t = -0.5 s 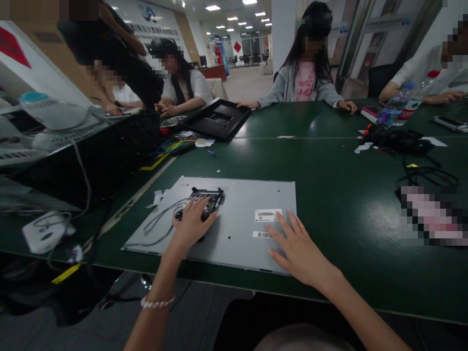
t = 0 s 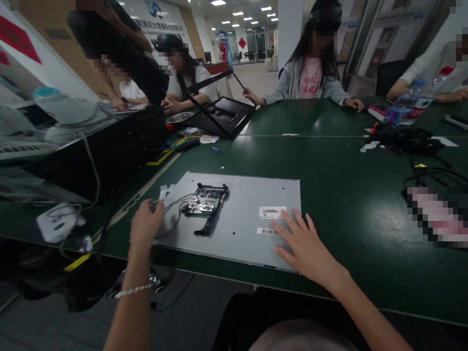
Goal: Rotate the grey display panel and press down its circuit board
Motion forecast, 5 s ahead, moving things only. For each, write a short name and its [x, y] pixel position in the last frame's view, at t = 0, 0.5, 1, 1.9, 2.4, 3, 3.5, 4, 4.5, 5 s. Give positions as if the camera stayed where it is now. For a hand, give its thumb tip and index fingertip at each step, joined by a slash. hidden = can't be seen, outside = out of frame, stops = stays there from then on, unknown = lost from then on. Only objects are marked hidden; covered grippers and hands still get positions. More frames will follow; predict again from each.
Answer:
grey display panel: [230, 216] [231, 218] [236, 219] [238, 220] [240, 220] [241, 219] [244, 220] [247, 221] [250, 223] [263, 226]
right hand: [278, 248]/[272, 225] [310, 218]/[305, 197] [331, 214]/[320, 198] [329, 222]/[318, 206] [333, 223]/[323, 211] [330, 220]/[323, 206] [339, 217]/[330, 204] [345, 221]/[335, 205] [347, 223]/[340, 206] unknown

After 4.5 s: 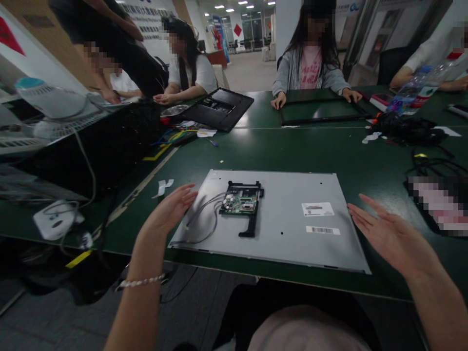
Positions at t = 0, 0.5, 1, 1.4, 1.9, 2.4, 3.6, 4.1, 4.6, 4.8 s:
grey display panel: [273, 215] [282, 218] [294, 218] [297, 219] [301, 221] [302, 220] stops
green circuit board in black bracket: [241, 202] [241, 202] [241, 202] [241, 202] [241, 202] [241, 202] [241, 202] [241, 202] [257, 216] [258, 214]
left hand: [191, 191]/[195, 187] [199, 194]/[203, 188] [209, 194]/[213, 188] [213, 196]/[215, 189] [215, 196]/[218, 189] [218, 197]/[219, 189] [227, 201]/[225, 192] [227, 204]/[223, 189] [248, 227]/[259, 186] [246, 227]/[259, 187]

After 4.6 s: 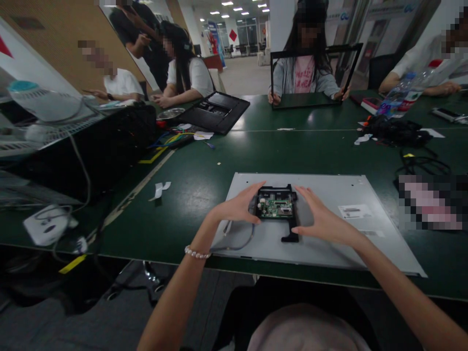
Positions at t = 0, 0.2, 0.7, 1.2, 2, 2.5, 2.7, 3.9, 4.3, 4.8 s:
green circuit board in black bracket: [276, 206] [276, 205] [289, 213] [307, 214] [306, 210] stops
white tape strip: [158, 191] [158, 191] [158, 191] [158, 191] [158, 191] [158, 191] [158, 191] [171, 183] [205, 184] [250, 187]
left hand: [259, 222]/[267, 184] [257, 222]/[267, 184] [273, 231]/[281, 185] [290, 232]/[296, 187] [293, 228]/[297, 186] [292, 225]/[296, 185] [293, 225]/[296, 184] [172, 186]/[173, 190] [181, 182]/[182, 186] [275, 181]/[279, 180]
right hand: [294, 228]/[295, 188] [288, 223]/[286, 182] [301, 224]/[297, 181] [320, 225]/[315, 188] [319, 222]/[315, 187] [319, 220]/[315, 186] [319, 219]/[316, 185] [325, 204]/[317, 184] [330, 203]/[323, 182] [335, 202]/[327, 182]

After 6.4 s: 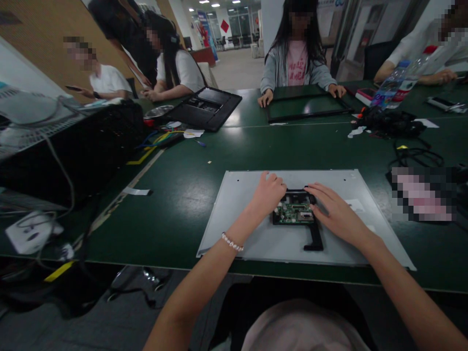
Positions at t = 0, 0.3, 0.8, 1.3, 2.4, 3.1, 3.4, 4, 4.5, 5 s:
white tape strip: [137, 191] [137, 191] [137, 191] [137, 191] [137, 191] [119, 201] [155, 204] [235, 210] [261, 213] [255, 208]
left hand: [282, 190]/[282, 192] [281, 190]/[282, 193] [281, 189]/[280, 191] [280, 189]/[279, 192] [175, 183]/[167, 178] [145, 195]/[139, 199] unknown
right hand: [314, 206]/[304, 190] [314, 206]/[304, 186] [313, 205]/[303, 184] [312, 206]/[304, 185] [311, 209]/[303, 188] [308, 211]/[301, 190] [309, 210]/[301, 189] [300, 218]/[289, 195] [274, 229]/[263, 224] [270, 220]/[261, 221]

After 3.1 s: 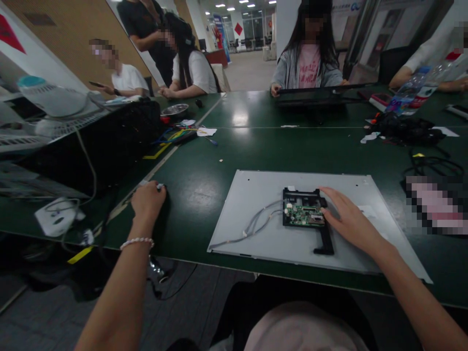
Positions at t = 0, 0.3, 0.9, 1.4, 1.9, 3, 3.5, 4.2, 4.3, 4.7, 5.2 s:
white tape strip: [159, 186] [186, 190] [266, 201] [285, 207] [280, 202] [266, 208] [259, 213] [262, 214] [263, 214] [265, 218] [267, 219]
right hand: [326, 210]/[319, 189] [326, 209]/[320, 188] [319, 215]/[309, 193] [293, 225]/[282, 219] [289, 216]/[281, 216] [278, 219]/[270, 215] [269, 226]/[261, 223] [268, 244]/[261, 229] [267, 254]/[263, 229] [275, 267]/[269, 239] [364, 235]/[356, 214]

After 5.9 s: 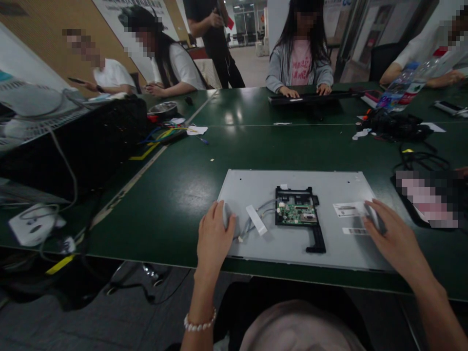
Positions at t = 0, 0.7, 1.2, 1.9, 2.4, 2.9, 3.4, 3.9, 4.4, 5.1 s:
left hand: [232, 216]/[225, 203] [227, 209]/[223, 196] [248, 220]/[255, 206] [245, 234]/[250, 219] [246, 232]/[250, 216] [246, 227]/[252, 213] [252, 224]/[254, 210] [256, 222]/[256, 206] [223, 206]/[215, 193] [207, 198]/[206, 189]
right hand: [366, 221]/[365, 205] [357, 217]/[358, 200] [361, 219]/[360, 202] [262, 254]/[249, 238] [261, 251]/[250, 238] [262, 248]/[251, 239] [258, 273]/[253, 245] [348, 232]/[341, 212] [393, 213]/[388, 200] [403, 212]/[392, 200]

